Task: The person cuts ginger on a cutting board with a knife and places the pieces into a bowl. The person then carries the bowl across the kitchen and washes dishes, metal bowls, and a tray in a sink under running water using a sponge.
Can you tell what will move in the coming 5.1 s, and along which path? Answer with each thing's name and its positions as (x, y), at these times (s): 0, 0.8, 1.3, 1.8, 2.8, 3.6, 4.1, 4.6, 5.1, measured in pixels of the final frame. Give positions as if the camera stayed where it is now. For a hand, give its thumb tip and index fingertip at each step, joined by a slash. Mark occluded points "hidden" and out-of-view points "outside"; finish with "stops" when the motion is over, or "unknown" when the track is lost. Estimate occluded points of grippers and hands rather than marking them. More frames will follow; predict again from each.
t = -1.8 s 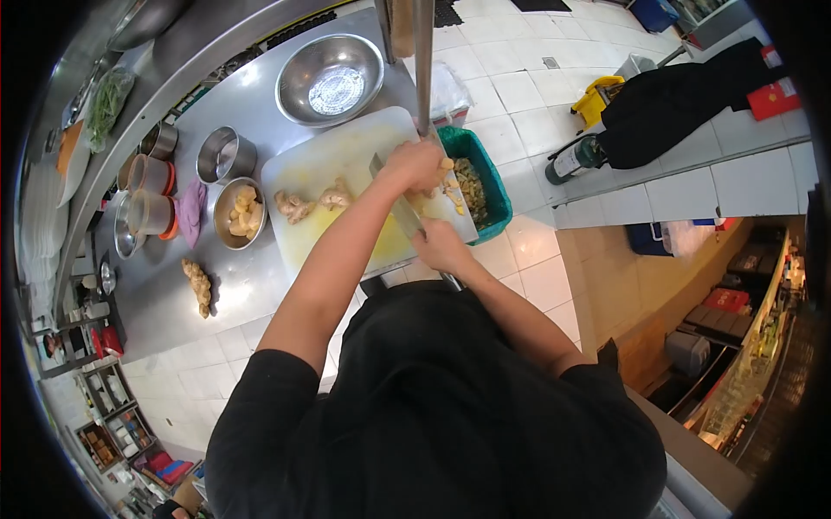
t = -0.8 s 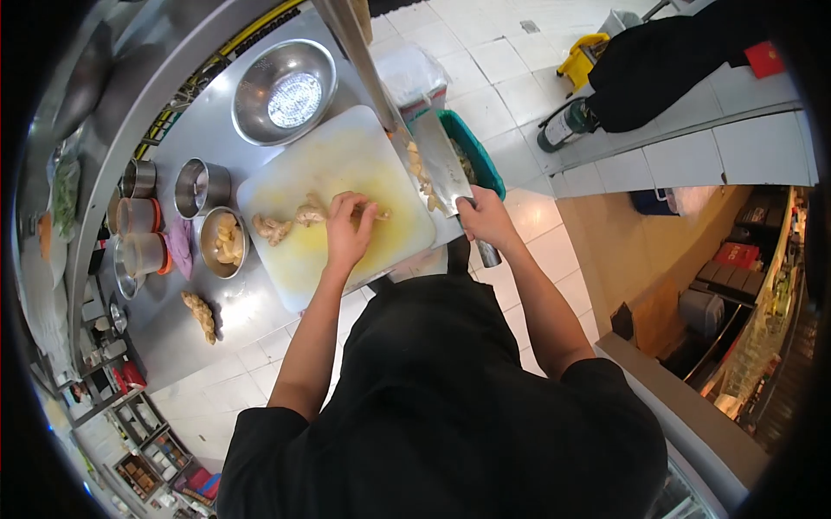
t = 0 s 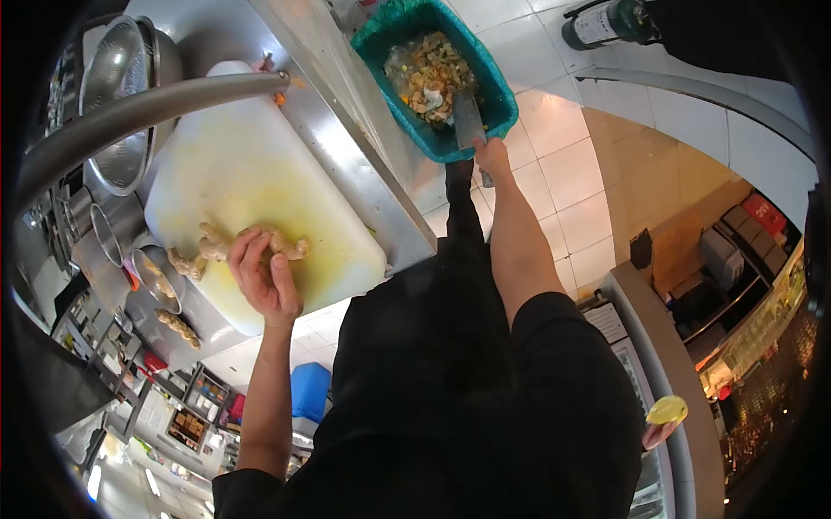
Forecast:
cleaver knife: (469, 122) (266, 247) (286, 292) (249, 214) (248, 252) (282, 236) (266, 264) (254, 242) (254, 232)
small ginger piece: (282, 245) (273, 257) (262, 264) (269, 263) (274, 270) (270, 284) (273, 265) stops
left hand: (276, 253)/(267, 232) (270, 264)/(262, 256) (271, 271)/(266, 258) (275, 264)/(266, 253) (285, 271)/(275, 260) (269, 291)/(270, 286) (274, 277)/(277, 268) (275, 271)/(269, 263) (280, 269)/(271, 259)
right hand: (473, 139)/(479, 151) (346, 328)/(352, 315) (357, 370)/(367, 350) (319, 285)/(321, 259) (338, 314)/(341, 291) (370, 306)/(376, 282) (352, 322)/(350, 302) (343, 303)/(343, 285) (330, 285)/(337, 268)

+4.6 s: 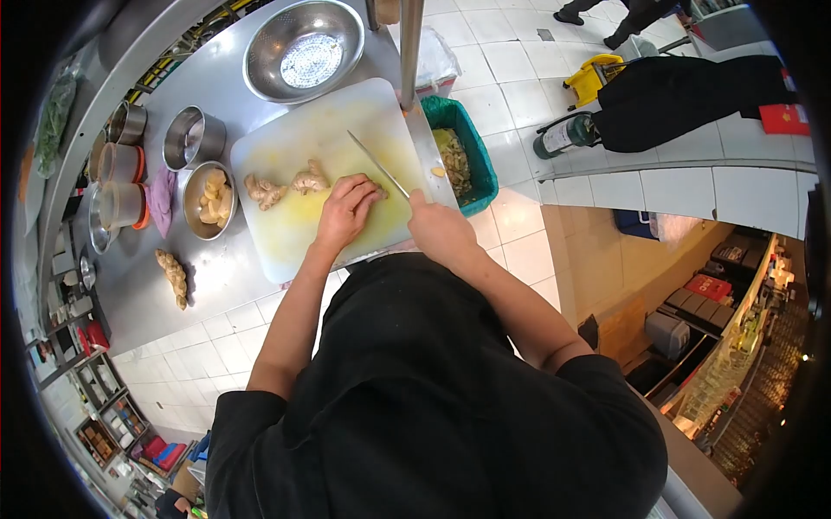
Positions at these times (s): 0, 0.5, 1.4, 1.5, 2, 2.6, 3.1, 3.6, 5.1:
cleaver knife: (380, 166) (372, 167) (399, 156) (394, 159) (384, 201) (384, 168) (389, 194) (391, 192) (402, 173)
right hand: (420, 219)/(423, 208) (409, 213)/(414, 206) (438, 215)/(441, 200) (432, 220)/(435, 206) (416, 257)/(417, 225) (413, 206)/(410, 189) (425, 253)/(426, 222) (418, 251)/(422, 223) (419, 214)/(417, 218)

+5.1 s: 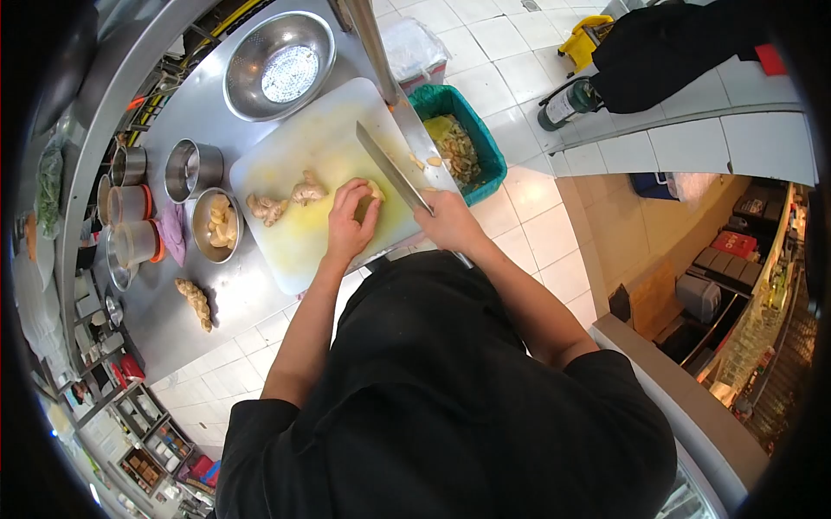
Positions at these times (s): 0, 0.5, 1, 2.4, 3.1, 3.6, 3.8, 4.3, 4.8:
cleaver knife: (393, 170) (393, 185) (400, 165) (379, 203) (379, 163) (378, 192) (369, 172) (432, 145) (396, 164)
small ginger piece: (374, 191) (375, 194) (375, 189) (367, 206) (376, 196) (368, 203) (378, 197) (352, 190) hidden
left hand: (377, 202)/(370, 191) (378, 201)/(373, 189) (382, 191)/(374, 181) (380, 202)/(377, 191) (381, 200)/(375, 191) (378, 203)/(375, 191) (379, 205)/(374, 193) (351, 202)/(342, 189) (292, 199)/(286, 187)
right hand: (417, 208)/(416, 213) (429, 223)/(422, 214) (427, 209)/(424, 213) (423, 258)/(422, 231) (410, 198)/(418, 202) (425, 234)/(430, 236) (413, 202)/(418, 206) (454, 195)/(462, 206) (425, 204)/(436, 206)

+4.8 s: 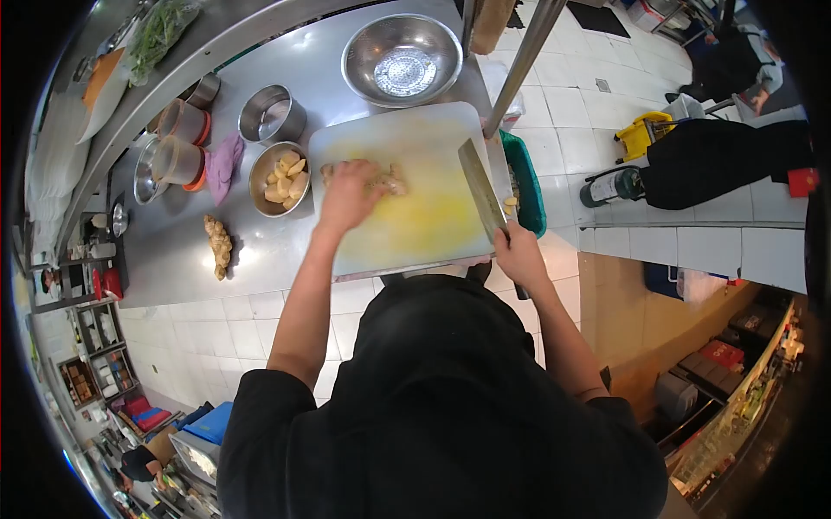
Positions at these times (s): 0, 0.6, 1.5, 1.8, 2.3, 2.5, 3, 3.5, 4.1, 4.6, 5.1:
cleaver knife: (483, 189) (445, 208) (450, 209) (437, 179) (439, 177) (442, 181) (443, 187) (454, 224) (452, 194) (470, 194) (436, 201)
curved knobby ginger piece: (388, 183) (425, 201) (426, 203) (427, 203) (427, 215) (431, 216) (433, 219) (436, 220) (433, 223) (427, 216) (424, 216)
pile of ginger peel scraps: hidden hidden (454, 182) (454, 182) (454, 182) (454, 182) (454, 182) (454, 182) (459, 181) (503, 193) (503, 193)
left hand: (378, 184)/(377, 171) (426, 211)/(427, 195) (431, 206)/(435, 198) (429, 208)/(436, 200) (433, 204)/(426, 201) (423, 202)/(417, 200) (431, 222)/(431, 206) (435, 223)/(435, 206) (433, 225)/(436, 209) stops
right hand: (498, 232)/(504, 238) (480, 266)/(482, 260) (481, 266)/(483, 258) (465, 223)/(467, 216) (467, 221)/(467, 216) (464, 230)/(469, 226) (465, 239)/(471, 230) (484, 283)/(488, 272) (473, 235)/(477, 231) (489, 246)/(496, 236) (469, 250)/(471, 240)

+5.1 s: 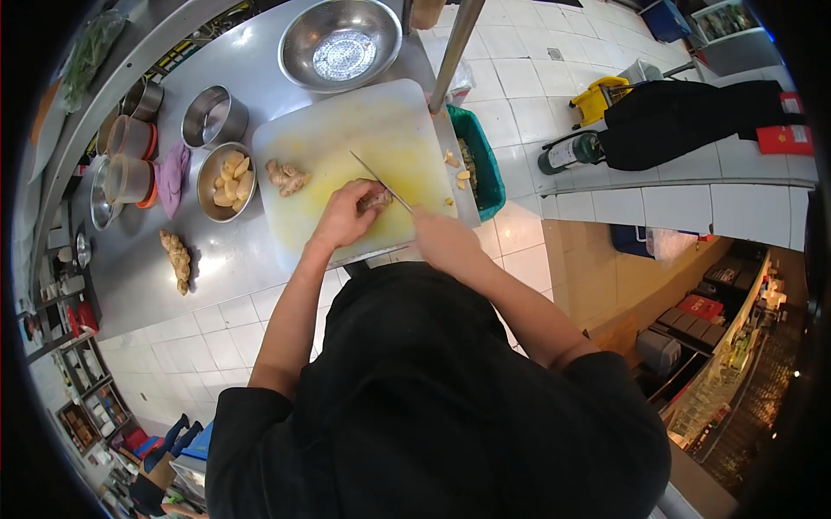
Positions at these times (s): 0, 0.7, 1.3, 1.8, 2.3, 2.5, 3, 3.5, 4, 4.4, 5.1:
cleaver knife: (383, 183) (379, 179) (409, 173) (378, 217) (384, 191) (398, 171) (388, 212) (379, 193) (383, 167) (387, 215) (373, 202)
curved knobby ginger piece: (375, 200) (373, 202) (369, 205) (362, 217) (371, 204) (371, 205) (369, 218) (370, 212) (379, 206) (369, 216) (366, 218)
right hand: (423, 230)/(425, 220) (416, 233)/(416, 227) (441, 228)/(446, 220) (419, 270)/(421, 241) (414, 230)/(410, 224) (424, 211)/(418, 210) (431, 265)/(431, 246) (420, 243)/(421, 234) (414, 210)/(421, 212) (435, 259)/(437, 257) (423, 242)/(427, 244)

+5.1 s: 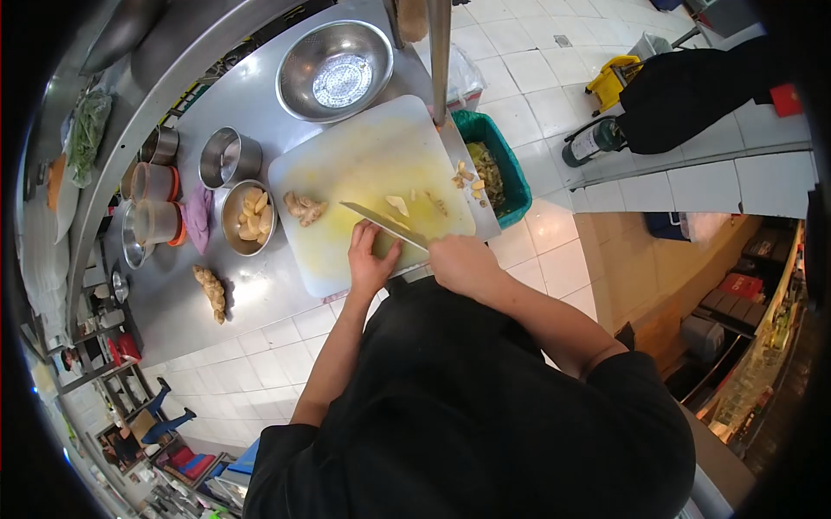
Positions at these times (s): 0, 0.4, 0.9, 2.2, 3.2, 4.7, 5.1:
cleaver knife: (387, 226) (376, 215) (424, 186) (433, 203) (390, 223) (397, 210) (408, 236)
curved knobby ginger piece: (384, 240) (386, 240) (398, 217) (399, 234) (389, 240) (400, 228) (395, 240)
left hand: (397, 242)/(384, 225) (399, 242)/(385, 225) (406, 225)/(394, 207) (406, 246)/(397, 225) (400, 242)/(388, 217) (409, 238)/(395, 216) (407, 238)/(395, 217)
right hand: (440, 260)/(445, 261) (425, 250)/(429, 254) (454, 234)/(462, 236) (456, 250)/(459, 254) (435, 268)/(433, 249) (438, 248)/(437, 244) (458, 282)/(457, 267)

